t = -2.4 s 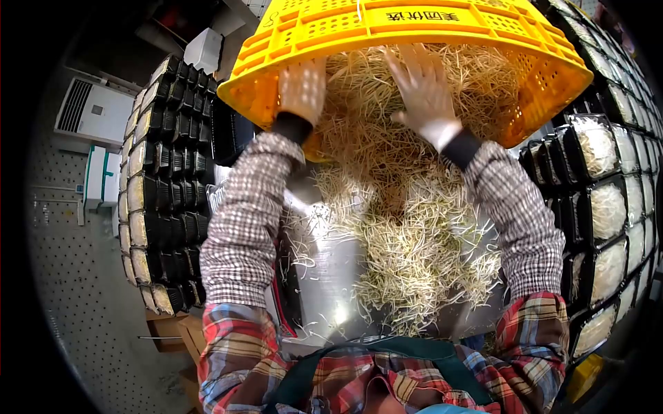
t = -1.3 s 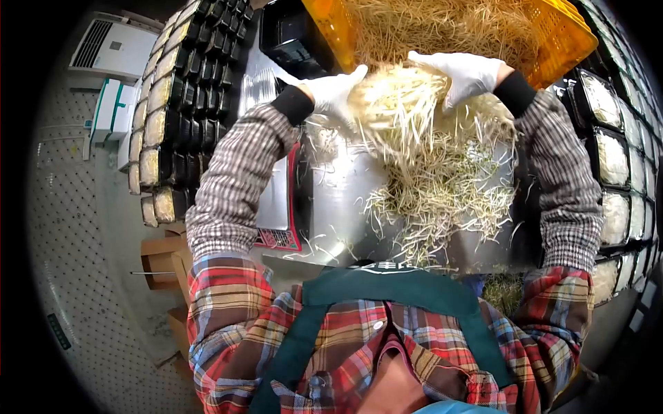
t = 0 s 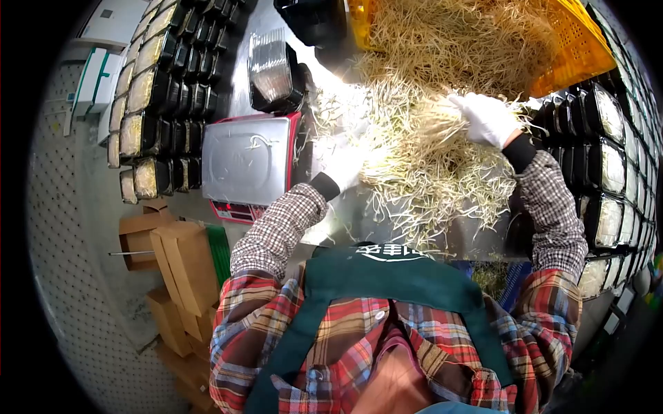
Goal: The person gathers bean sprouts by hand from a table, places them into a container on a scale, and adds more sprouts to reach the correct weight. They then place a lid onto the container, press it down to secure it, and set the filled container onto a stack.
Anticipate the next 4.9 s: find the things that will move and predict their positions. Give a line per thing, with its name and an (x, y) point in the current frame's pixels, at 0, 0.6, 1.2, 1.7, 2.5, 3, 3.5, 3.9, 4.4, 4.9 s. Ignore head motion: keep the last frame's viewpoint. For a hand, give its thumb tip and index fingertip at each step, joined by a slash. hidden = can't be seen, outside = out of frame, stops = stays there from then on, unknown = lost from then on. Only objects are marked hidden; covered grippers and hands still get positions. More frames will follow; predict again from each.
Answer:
black plastic tray: hidden hidden hidden hidden hidden hidden hidden (273, 168) (236, 191) (263, 169)
bunch of bean sprouts: (425, 126) (372, 150) (411, 144) (349, 160) (342, 147) (361, 143) (367, 128) (443, 142) (390, 149) (270, 185)
left hand: (366, 158)/(375, 135) (359, 171)/(361, 137) (367, 151)/(372, 142) (343, 197)/(336, 174) (285, 48)/(282, 34) outside outside (247, 150)/(253, 134) (222, 171)/(207, 147) (263, 135)/(270, 124)
right hand: (471, 121)/(452, 99) (398, 172)/(383, 119) (453, 127)/(452, 124) (362, 147)/(349, 112) (367, 160)/(353, 111) (383, 169)/(366, 117) (388, 144)/(385, 103) (444, 149)/(438, 142) (408, 171)/(417, 127) (313, 179)/(300, 150)

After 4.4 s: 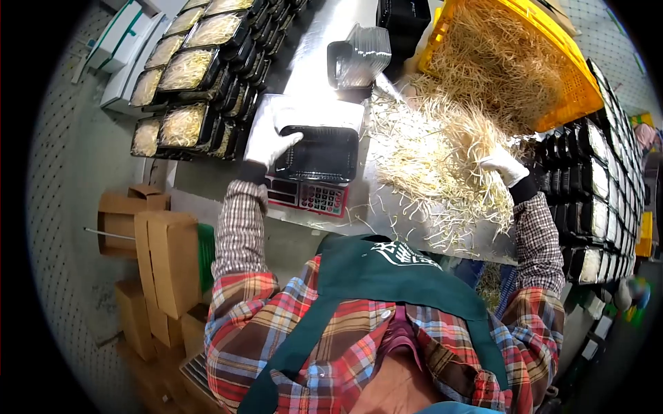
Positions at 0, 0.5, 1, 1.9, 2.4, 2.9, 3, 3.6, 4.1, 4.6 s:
black plastic tray: (318, 153) (373, 132) (301, 147) (289, 157) (304, 149) stops
bunch of bean sprouts: (474, 140) (388, 143) (300, 148) (293, 159) (310, 148) (300, 152) (300, 152) (300, 153) (310, 149) (312, 150)
left hand: (296, 134)/(284, 106) (365, 106)/(365, 102) (298, 141)/(294, 129) (299, 137)/(298, 127) (319, 145)/(313, 128) (260, 117)/(269, 104) (262, 123)/(267, 109) (279, 153)/(288, 134) (319, 149)/(326, 133) (315, 158)/(320, 135)
right hand: (481, 160)/(478, 134) (419, 150)/(403, 126) (306, 157)/(284, 132) (295, 160)/(279, 127) (356, 133)/(362, 132) (359, 129)/(340, 119) (333, 138)/(322, 129) (429, 154)/(419, 132) (346, 156)/(349, 142) (398, 118)/(395, 111)

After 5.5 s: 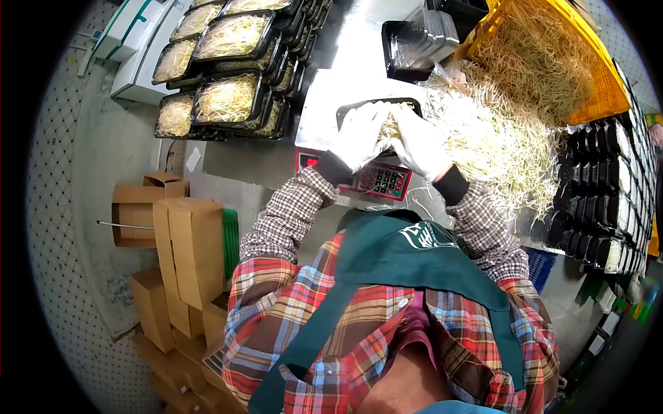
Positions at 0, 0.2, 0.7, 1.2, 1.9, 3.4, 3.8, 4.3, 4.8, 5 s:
black plastic tray: (379, 126) (379, 127) (380, 138) (388, 115) stops
bunch of bean sprouts: (386, 126) (386, 130) (387, 138) (388, 115) (392, 116) (392, 116) (385, 116) (394, 115) (385, 119) (392, 117)
left hand: (388, 140)/(390, 113) (387, 143)/(388, 113) (388, 154)/(381, 121) (343, 113)/(351, 90) (395, 128)/(398, 114) (362, 119)/(361, 99) (344, 107)/(335, 95) (382, 113)/(383, 100) (367, 126)/(359, 91) (399, 121)/(400, 97)
right hand: (394, 138)/(393, 109) (401, 140)/(391, 110) (395, 105)/(389, 99) (427, 37)/(421, 33) (424, 22)/(422, 19) (497, 142)/(499, 136) (503, 110)/(491, 104) (435, 110)/(423, 98) (442, 132)/(441, 90) (421, 128)/(410, 96)

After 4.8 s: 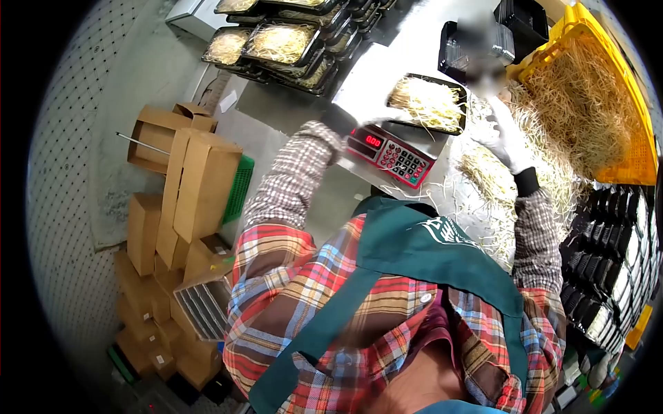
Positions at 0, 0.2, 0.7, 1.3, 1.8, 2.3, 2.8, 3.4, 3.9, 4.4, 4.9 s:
bunch of bean sprouts: (427, 103) (433, 105) (437, 107) (437, 105) (441, 107) (438, 104) (431, 103) (436, 105) (445, 105) (431, 102) (431, 102)
left hand: (408, 104)/(410, 70) (439, 110)/(447, 89) (421, 94)/(425, 83) (424, 117)/(430, 86) (433, 116)/(444, 96) (413, 114)/(419, 81) (373, 102)/(374, 78) (416, 92)/(416, 80) (435, 102)/(439, 87) (389, 74)/(388, 54) (380, 75)/(384, 54)
right hand: (477, 135)/(487, 95) (458, 124)/(456, 91) (514, 102)/(511, 93) (466, 123)/(470, 102) (538, 151)/(539, 150) (503, 148)/(523, 145) (541, 148)/(536, 143) (444, 106)/(440, 77) (483, 101)/(478, 77) (489, 41)/(485, 32) (491, 34)/(485, 31)

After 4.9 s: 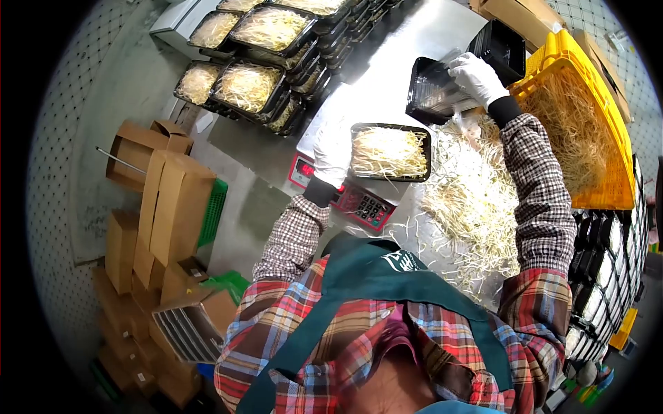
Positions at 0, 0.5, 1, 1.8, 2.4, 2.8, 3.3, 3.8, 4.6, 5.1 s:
black plastic tray: (390, 152) (390, 152) (394, 150) (386, 169) (388, 169) (381, 169) (380, 197) (384, 200) (394, 186) (386, 205)
clear plastic lid: (448, 83) (390, 169) (394, 149) (386, 168) (386, 168) (374, 168) (380, 211) (384, 217) (396, 206) (386, 219)
bunch of bean sprouts: (390, 152) (390, 152) (394, 150) (386, 169) (386, 169) (372, 168) hidden hidden (397, 207) (330, 194)
left hand: (339, 127)/(344, 105) (360, 189)/(358, 153) (364, 117)/(361, 109) (358, 144)/(361, 144) (359, 139)/(366, 133) (351, 177)/(349, 173) (371, 199)/(378, 184) (378, 202)/(382, 190) (374, 205)/(372, 193) (374, 211)/(373, 194)
right hand: (459, 76)/(453, 72) (427, 168)/(419, 158) (423, 128)/(423, 125) (417, 148)/(414, 142) (361, 163)/(375, 131) (369, 160)/(384, 126) (381, 198)/(375, 173) (388, 205)/(386, 191) (408, 206)/(419, 174) (392, 207)/(396, 201)

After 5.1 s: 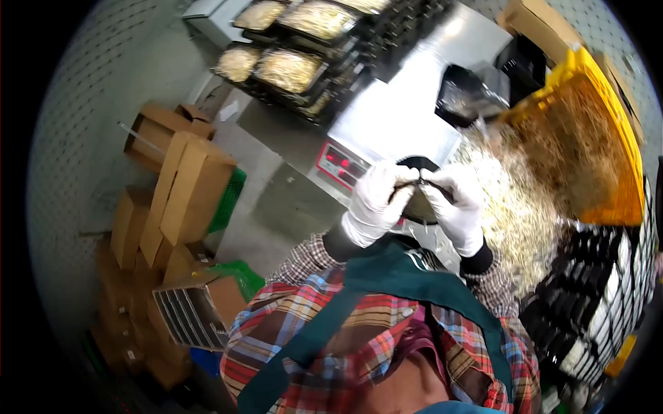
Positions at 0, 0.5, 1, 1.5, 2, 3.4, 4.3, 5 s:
black plastic tray: (417, 189) (313, 154) (235, 50) (230, 54) stops
clear plastic lid: (417, 201) (306, 155) (231, 47) stops
bunch of bean sprouts: (368, 171) (308, 157) (232, 47) stops
left hand: (409, 190)/(411, 172) (264, 137)/(262, 139) (207, 51)/(206, 55) (197, 67)/(203, 68) (459, 208)/(480, 174) (541, 126)/(550, 122) (516, 205)/(534, 176) (524, 177)/(516, 140)
right hand: (427, 187)/(431, 180) (400, 137)/(407, 101) (417, 165)/(412, 159) (464, 194)/(470, 186) (484, 243)/(520, 221) (563, 145)/(564, 132) (536, 230)/(550, 192) (535, 191)/(538, 148)

